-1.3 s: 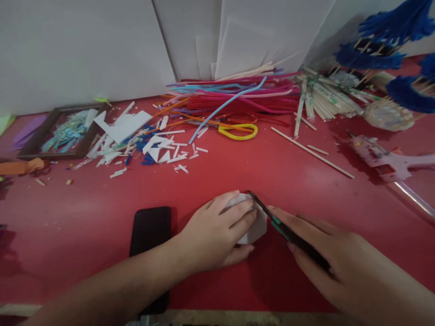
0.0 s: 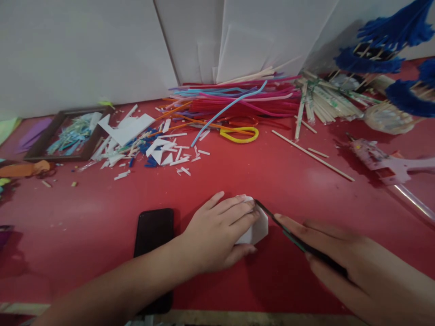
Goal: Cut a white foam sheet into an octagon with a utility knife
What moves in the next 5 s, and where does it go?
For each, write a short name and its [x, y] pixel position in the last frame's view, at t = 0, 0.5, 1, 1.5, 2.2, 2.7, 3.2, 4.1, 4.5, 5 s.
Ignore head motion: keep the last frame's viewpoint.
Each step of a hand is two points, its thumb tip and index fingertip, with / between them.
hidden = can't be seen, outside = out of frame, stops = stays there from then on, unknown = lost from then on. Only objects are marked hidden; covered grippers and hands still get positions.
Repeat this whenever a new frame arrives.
white foam octagon: [248, 221] [247, 220] [251, 223] [270, 230] [245, 218] [248, 207] [251, 192] [246, 191] [259, 196] [264, 204]
black and green utility knife: [304, 246] [333, 272] [327, 201] [342, 210] stops
thin white foam sliver: hidden [269, 210] [269, 210] [290, 225] hidden hidden hidden hidden hidden hidden
left hand: [254, 249]/[257, 214] [256, 249]/[260, 215] [250, 246]/[261, 220] [255, 257]/[275, 244] [248, 260]/[240, 185] [255, 240]/[244, 184] [250, 221]/[229, 168] [246, 220]/[230, 164] [251, 226]/[238, 166] [255, 254]/[241, 167]
right hand: [306, 249]/[269, 220] [340, 271]/[308, 235] [320, 206]/[298, 185] [283, 236]/[283, 239] [207, 155]/[191, 132] [254, 195]/[259, 202] [261, 196]/[260, 178] [263, 195]/[252, 178] [280, 200]/[265, 168] [278, 233]/[256, 176]

